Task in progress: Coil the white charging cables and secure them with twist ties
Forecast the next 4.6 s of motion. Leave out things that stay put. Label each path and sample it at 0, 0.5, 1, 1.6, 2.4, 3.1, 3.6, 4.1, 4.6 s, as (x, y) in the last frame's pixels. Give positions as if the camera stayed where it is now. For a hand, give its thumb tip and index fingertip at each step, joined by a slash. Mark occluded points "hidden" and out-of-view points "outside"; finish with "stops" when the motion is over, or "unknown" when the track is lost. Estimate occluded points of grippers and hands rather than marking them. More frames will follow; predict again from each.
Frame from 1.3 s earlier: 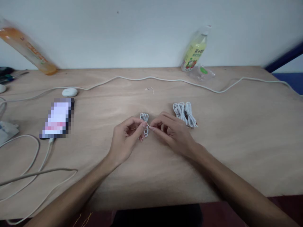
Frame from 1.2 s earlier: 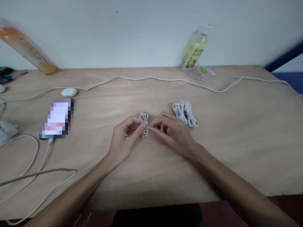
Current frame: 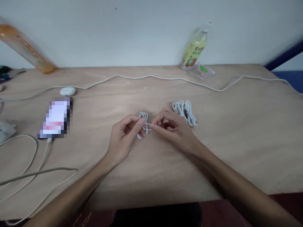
left hand: (146, 121)/(146, 128) (148, 125)/(147, 128) (147, 125)/(146, 129) (147, 124)/(146, 129) (149, 123)/(146, 128) (147, 123)/(146, 128) (147, 122)/(147, 127) (147, 121)/(147, 125) (144, 119)/(144, 119)
right hand: (150, 126)/(153, 130) (150, 127)/(151, 131) (151, 125)/(147, 128) (152, 124)/(149, 128) (151, 124)/(150, 128) (152, 124)/(152, 129) (151, 124)/(152, 128) (153, 121)/(151, 123) (149, 123)/(149, 126)

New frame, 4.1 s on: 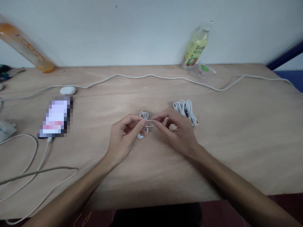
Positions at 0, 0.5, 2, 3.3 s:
left hand: (148, 121)/(147, 125) (144, 119)/(144, 119) (150, 122)/(150, 126) (150, 120)/(149, 129)
right hand: (153, 121)/(151, 123) (149, 122)/(150, 126) (151, 123)/(153, 130) (151, 123)/(153, 129)

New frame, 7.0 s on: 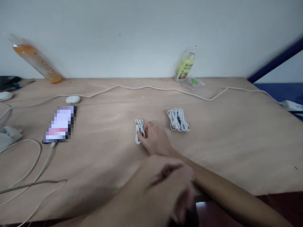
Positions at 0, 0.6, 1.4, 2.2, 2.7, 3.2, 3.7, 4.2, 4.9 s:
white charging cable: (139, 131) (144, 120) (129, 122) (134, 123) (135, 123) (140, 127) (138, 125) (142, 126) (145, 127)
right hand: (139, 133)/(142, 133) (141, 122)/(144, 125) (140, 127)/(139, 138) (147, 121)/(143, 133) (147, 118)/(141, 131) (149, 119)/(139, 132) (146, 121)/(136, 136) (152, 116)/(143, 130) (150, 120)/(142, 135)

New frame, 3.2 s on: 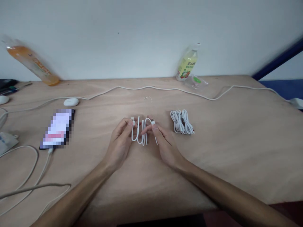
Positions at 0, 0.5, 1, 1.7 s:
left hand: (136, 120)/(135, 129) (133, 120)/(136, 129) (139, 124)/(142, 127) (144, 128)/(146, 129)

